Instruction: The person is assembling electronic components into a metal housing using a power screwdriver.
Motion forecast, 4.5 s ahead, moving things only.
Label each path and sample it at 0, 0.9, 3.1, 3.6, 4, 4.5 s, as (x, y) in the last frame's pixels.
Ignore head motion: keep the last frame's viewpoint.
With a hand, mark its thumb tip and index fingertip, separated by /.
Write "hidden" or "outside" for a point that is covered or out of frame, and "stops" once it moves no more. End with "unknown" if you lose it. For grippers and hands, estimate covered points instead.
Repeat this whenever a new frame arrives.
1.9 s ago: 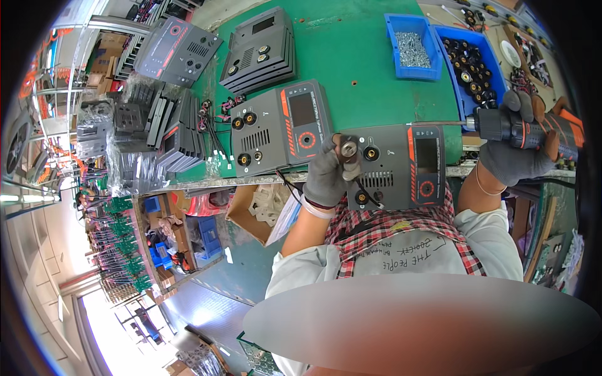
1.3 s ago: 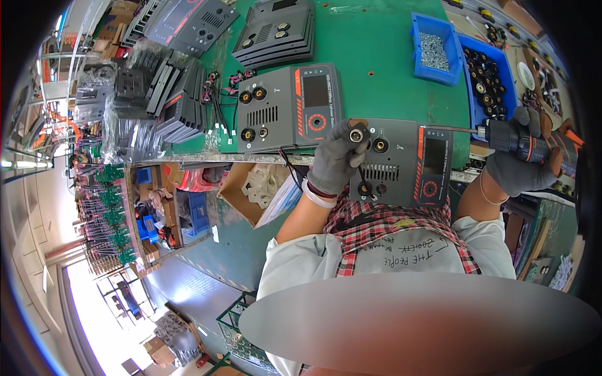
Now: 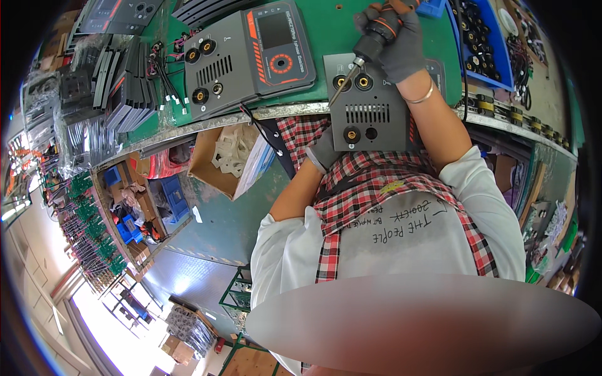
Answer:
orange and grey power screwdriver: (384, 26) (377, 24) (455, 49) (424, 34) (512, 36) hidden
grey front panel with orange markings: (384, 105) (375, 105) (376, 80) (373, 79) (386, 76) (380, 66)
round metal connector with wire: hidden (362, 134) (364, 108) (365, 108) (362, 98) (365, 77)
left hand: (353, 143)/(356, 129) (357, 143)/(360, 128) (365, 132)/(367, 122) (365, 132)/(367, 120) (359, 117)/(360, 102) (351, 87)/(340, 85)
right hand: (398, 0)/(386, 3) outside (370, 89)/(373, 83) (351, 88)/(352, 79) (421, 32)/(422, 19) outside

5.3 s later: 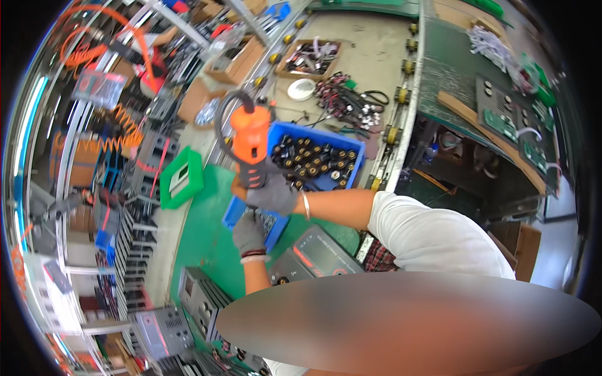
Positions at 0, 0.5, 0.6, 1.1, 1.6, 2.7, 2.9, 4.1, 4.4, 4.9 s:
orange and grey power screwdriver: (251, 150) (265, 146) (270, 149) (287, 210) (288, 250) (273, 295) (273, 295) (341, 274) (304, 259) (289, 245)
grey front panel with orange markings: (315, 260) (315, 260) (315, 260) (315, 260) (315, 260) (307, 261) (309, 262) (296, 289) (251, 336) (265, 332)
round metal connector with wire: hidden hidden hidden hidden hidden (307, 301) (310, 301) (298, 340) (256, 372) (257, 371)
left hand: (258, 214)/(253, 217) (256, 217)/(252, 220) (266, 221)/(259, 225) (287, 268)/(281, 273) (302, 298)/(300, 297) (326, 313)/(323, 300) (326, 311)/(322, 300) (302, 346)/(305, 331) (262, 375)/(263, 367) outside
right hand: (240, 191)/(236, 171) (246, 200)/(244, 182) (250, 207)/(248, 189) (272, 273)/(269, 267) (281, 320)/(277, 310) (284, 324)/(279, 320) (283, 322)/(278, 320) (379, 273)/(331, 278) (299, 274)/(290, 264) (291, 271)/(285, 269)

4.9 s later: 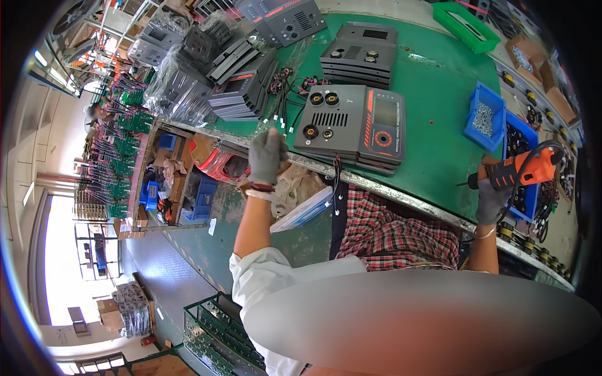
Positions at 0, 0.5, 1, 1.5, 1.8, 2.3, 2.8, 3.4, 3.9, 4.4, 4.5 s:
orange and grey power screwdriver: (515, 171) (513, 194) (518, 191) (509, 206) (513, 219) (523, 225) (539, 252) (542, 300) (541, 297) (543, 305) (544, 304)
round metal connector with wire: hidden hidden (273, 33) (407, 66) (426, 71) (458, 80) (486, 92) (489, 199) (488, 199) (486, 205) (488, 211)
left hand: (277, 127)/(285, 137) (288, 69)/(282, 69) (277, 37)/(273, 38) (409, 67)/(417, 61) (478, 128)/(475, 126) (477, 118)/(472, 111) (487, 93)/(485, 88) (492, 207)/(482, 207) (490, 207)/(480, 207) (484, 211)/(476, 217) (488, 215)/(480, 215)
right hand: (483, 167)/(487, 162) (487, 180)/(489, 176) (488, 176)/(492, 174) (477, 186)/(484, 181) (482, 198)/(489, 193) (504, 209)/(514, 206) (526, 229)/(530, 230) (532, 278)/(552, 273) (532, 275)/(541, 266) (534, 292)/(537, 273) (534, 290)/(534, 274)

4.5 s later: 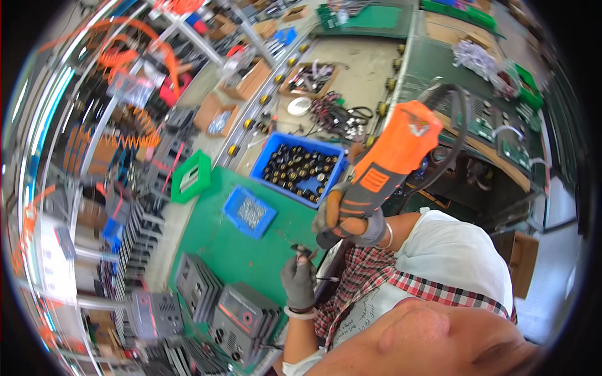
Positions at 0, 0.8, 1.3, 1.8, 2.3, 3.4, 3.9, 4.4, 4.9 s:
orange and grey power screwdriver: (378, 177) (340, 177) (332, 175) (414, 161) (303, 218) (293, 227) (296, 227) stops
grey front panel with orange markings: (193, 285) (192, 284) (167, 283) (267, 298) (331, 277) (322, 280) stops
round metal connector with wire: (302, 250) (196, 299) (219, 312) (261, 332) (305, 293) (286, 324) (292, 331) (326, 333) (347, 291)
left hand: (303, 254)/(308, 256) (197, 302)/(194, 302) (168, 297)/(163, 299) (243, 325)/(245, 324) (314, 301)/(312, 301) (293, 327)/(289, 317) (283, 336)/(283, 326) (328, 337)/(327, 329) (332, 297)/(329, 287)
right hand: (345, 227)/(335, 221) (324, 199)/(317, 191) (317, 199)/(309, 183) (438, 159)/(415, 154) (304, 227)/(286, 225) (293, 223)/(286, 226) (296, 220)/(283, 229) (297, 218)/(289, 219) (299, 220)/(291, 226)

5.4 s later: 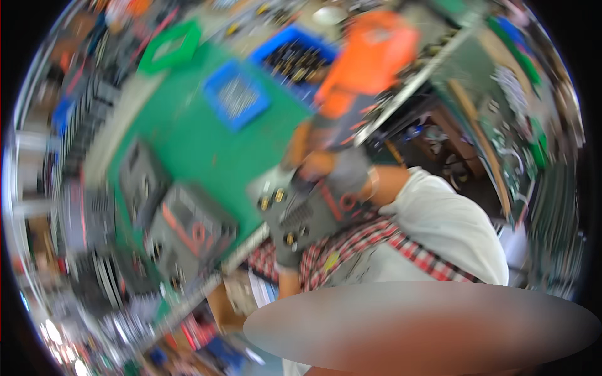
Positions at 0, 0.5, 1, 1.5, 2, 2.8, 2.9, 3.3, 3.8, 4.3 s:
orange and grey power screwdriver: (350, 94) (335, 98) (334, 106) (342, 106) (349, 131) (330, 149) (326, 151) (317, 157) (319, 163) (310, 171)
grey front panel with orange markings: (306, 209) (306, 209) (306, 209) (306, 209) (306, 209) (306, 209) (306, 209) (299, 199) (290, 204) (281, 211)
round metal connector with wire: (288, 252) (256, 281) (265, 240) (264, 240) (258, 250) (298, 229) (299, 228) (311, 221) (295, 226) (286, 230)
left hand: (290, 231)/(287, 215) (261, 270)/(251, 259) (275, 225)/(266, 216) (269, 238)/(274, 231) (266, 249)/(270, 240) (296, 243)/(294, 236) (298, 238)/(297, 232) (301, 223)/(300, 214) (297, 228)/(292, 217) (287, 243)/(284, 219)
right hand: (306, 165)/(303, 161) (295, 164)/(291, 142) (292, 179)/(293, 168) (296, 180)/(295, 163) (309, 201)/(288, 175) (326, 172)/(307, 161) (327, 171)/(306, 159) (317, 171)/(290, 122) (318, 175)/(292, 164) (293, 200)/(283, 195)

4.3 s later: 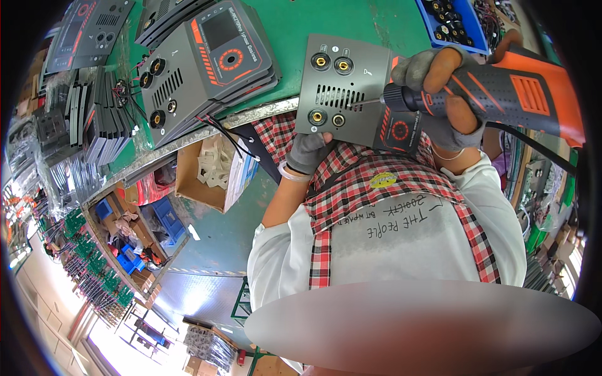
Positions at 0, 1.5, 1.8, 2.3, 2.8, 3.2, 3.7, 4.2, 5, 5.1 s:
orange and grey power screwdriver: (497, 94) (405, 45) (527, 65) (473, 7) (519, 26) hidden (473, 16) (526, 29) hidden hidden
grey front panel with orange markings: (360, 96) (360, 92) (362, 91) (384, 87) stops
left hand: (328, 135)/(335, 108) (340, 133)/(341, 108) (324, 133)/(331, 107) (379, 15)/(374, 5) outside outside outside outside (391, 11)/(394, 22) (381, 6)/(385, 17)
right hand: (444, 98)/(430, 82) (333, 106)/(332, 97) (432, 51)/(434, 40) (428, 14)/(440, 2) (474, 9)/(470, 5) (522, 25)/(513, 14) (468, 6)/(459, 3) unknown

